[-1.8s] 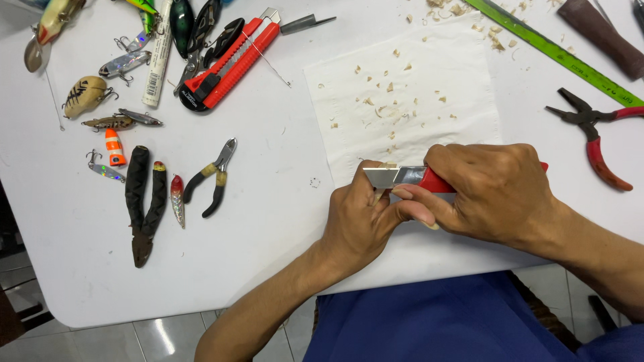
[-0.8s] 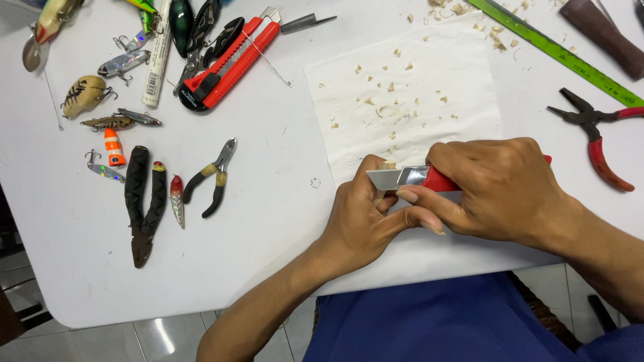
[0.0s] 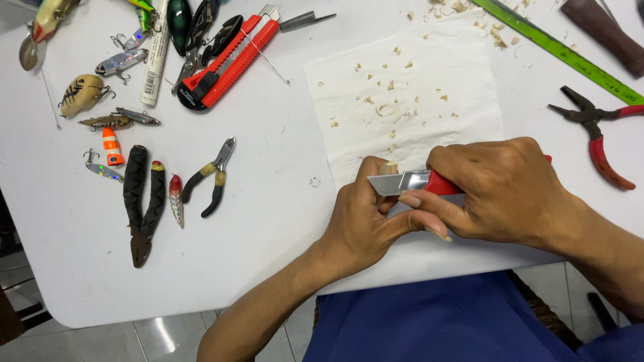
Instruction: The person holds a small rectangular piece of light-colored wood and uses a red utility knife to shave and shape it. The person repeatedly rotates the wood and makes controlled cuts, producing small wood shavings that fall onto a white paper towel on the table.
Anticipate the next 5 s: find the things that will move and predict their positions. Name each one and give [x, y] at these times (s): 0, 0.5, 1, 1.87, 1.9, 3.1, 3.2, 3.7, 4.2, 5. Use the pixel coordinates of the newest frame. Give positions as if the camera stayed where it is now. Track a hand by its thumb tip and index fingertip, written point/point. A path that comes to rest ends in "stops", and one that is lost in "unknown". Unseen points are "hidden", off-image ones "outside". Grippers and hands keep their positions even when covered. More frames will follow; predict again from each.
small light-colored wood piece: [386, 175] [387, 175] [382, 191] [379, 188] [379, 188] [383, 176] stops
red utility knife with extended blade: [448, 181] [448, 182] [447, 178] [463, 144] [463, 144] [447, 183] stops
left hand: [436, 222]/[385, 192] [437, 222]/[386, 192] [431, 217]/[391, 185] [428, 241]/[377, 203] [429, 241]/[377, 203] [443, 237]/[383, 193] [441, 237]/[382, 193] [444, 237]/[388, 191] [431, 224]/[384, 194] [423, 209]/[392, 191]
right hand: [408, 197]/[459, 185] [407, 196]/[458, 184] [402, 192]/[463, 184] [432, 149]/[470, 151] [432, 150]/[470, 152] [407, 199]/[457, 187] [407, 201]/[454, 186] [408, 199]/[456, 186] [404, 204]/[457, 187] [399, 203]/[458, 189]

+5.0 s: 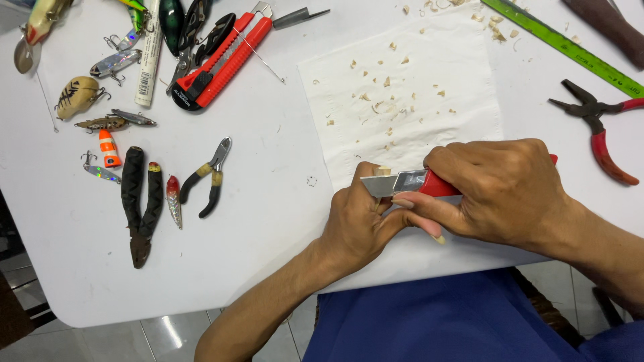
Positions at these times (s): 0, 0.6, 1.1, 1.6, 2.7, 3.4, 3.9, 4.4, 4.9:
small light-colored wood piece: [381, 176] [378, 191] [376, 189] [381, 174] [379, 189] [384, 175] stops
red utility knife with extended blade: [444, 182] [444, 179] [465, 158] [445, 181] [451, 177] [447, 184] stops
left hand: [421, 207]/[390, 189] [417, 204]/[386, 189] [440, 230]/[372, 204] [442, 238]/[384, 187] [438, 234]/[375, 187] [441, 239]/[385, 184] [440, 238]/[384, 179] [440, 239]/[385, 180] [439, 244]/[382, 184]
right hand: [397, 201]/[457, 186] [396, 195]/[459, 186] [421, 161]/[474, 167] [405, 197]/[456, 184] [407, 190]/[458, 185] [408, 199]/[456, 186] [408, 200]/[456, 187] stops

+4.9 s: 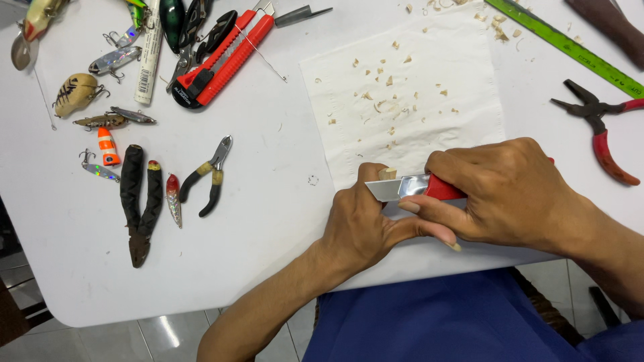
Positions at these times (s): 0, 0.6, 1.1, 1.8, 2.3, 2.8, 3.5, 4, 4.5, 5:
small light-colored wood piece: [386, 176] [386, 176] [385, 191] [388, 176] [388, 176] [387, 176] [377, 180] [384, 191] [390, 197] [375, 171]
red utility knife with extended blade: [448, 186] [447, 184] [457, 181] [450, 185] [449, 185] [448, 184] [483, 136] [471, 152] [454, 171] [464, 137]
left hand: [440, 243]/[383, 182] [432, 235]/[379, 183] [444, 243]/[388, 183] [447, 245]/[385, 177] [444, 243]/[383, 176] [441, 240]/[380, 181] [434, 239]/[372, 196] [434, 232]/[372, 209] [434, 225]/[387, 220] [388, 171]/[387, 170]
right hand: [410, 203]/[456, 187] [404, 199]/[461, 189] [417, 193]/[466, 186] [413, 200]/[462, 189] [412, 201]/[458, 188] [404, 200]/[462, 188] [442, 147]/[493, 141] [426, 159]/[405, 150] [405, 189]/[399, 189] [471, 132]/[416, 132]

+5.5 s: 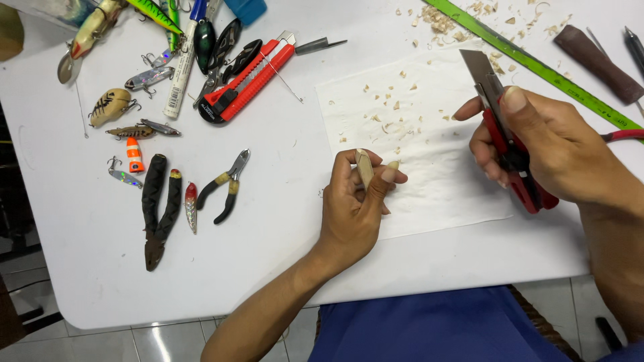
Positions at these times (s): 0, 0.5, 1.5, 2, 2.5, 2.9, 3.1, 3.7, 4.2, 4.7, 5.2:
small light-colored wood piece: [365, 169] [376, 182] [387, 197] [388, 200] [389, 203] [391, 204] [392, 203] [387, 187] [392, 183] [394, 181] [389, 193]
red utility knife with extended blade: [505, 136] [486, 148] [450, 190] [447, 196] [445, 202] [446, 207] [447, 206] [455, 189] stops
left hand: [389, 168]/[378, 167] [395, 180]/[394, 189] [435, 221]/[403, 206] [435, 225]/[401, 212] [427, 236]/[394, 217] [430, 250]/[389, 220] [431, 249]/[389, 219] [433, 245]/[401, 189] [412, 212]/[405, 178] [413, 214]/[400, 166] [412, 205]/[403, 179]
right hand: [505, 91]/[463, 121] [486, 144]/[461, 157] [410, 201]/[453, 193] [407, 210]/[452, 198] [407, 221]/[450, 205] [405, 217]/[456, 211] [406, 217]/[456, 210] [416, 197]/[460, 194] [398, 201]/[460, 196] [399, 201]/[460, 197] [404, 203]/[464, 196]

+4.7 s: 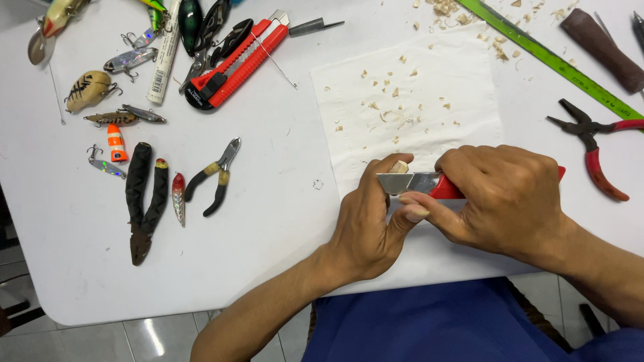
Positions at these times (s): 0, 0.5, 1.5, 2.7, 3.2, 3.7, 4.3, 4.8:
small light-colored wood piece: [395, 175] [390, 188] [392, 194] [396, 180] [395, 187] [388, 188] [394, 179] [391, 187]
red utility knife with extended blade: [457, 185] [459, 183] [458, 190] [455, 189] [455, 190] [469, 177] [451, 186] [452, 189]
left hand: [416, 210]/[402, 159] [416, 201]/[405, 173] [415, 212]/[399, 180] [435, 227]/[402, 171] [427, 228]/[394, 181] [433, 229]/[387, 193] [432, 222]/[396, 170] [428, 229]/[389, 178]
right hand: [401, 196]/[464, 192] [405, 198]/[467, 191] [408, 200]/[470, 197] [411, 201]/[463, 195] [405, 195]/[466, 199] [421, 182]/[468, 184] [406, 197]/[458, 192] [400, 198]/[465, 200]

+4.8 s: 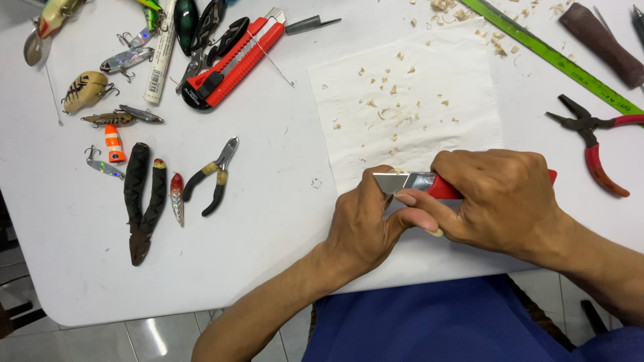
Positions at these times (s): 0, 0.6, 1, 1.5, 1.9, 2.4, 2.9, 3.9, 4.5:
small light-colored wood piece: [389, 185] [379, 180] [374, 186] [373, 194] [384, 195] [382, 199] [379, 208] [384, 202] [382, 201]
red utility knife with extended blade: [451, 186] [476, 138] [475, 142] [453, 188] [442, 194] [437, 201] [448, 192] [440, 204] [443, 202]
left hand: [427, 226]/[387, 175] [433, 208]/[378, 196] [428, 206]/[369, 199] [433, 246]/[384, 212] [441, 246]/[386, 220] [441, 239]/[373, 222] [436, 228]/[369, 231] [435, 238]/[377, 226] [428, 249]/[379, 219]
right hand: [399, 195]/[464, 197] [450, 145]/[461, 65] [446, 145]/[443, 103] [413, 202]/[443, 187] [397, 213]/[443, 195] [395, 219]/[441, 200] [407, 205]/[456, 199] [396, 222]/[441, 201] [399, 218]/[449, 203]

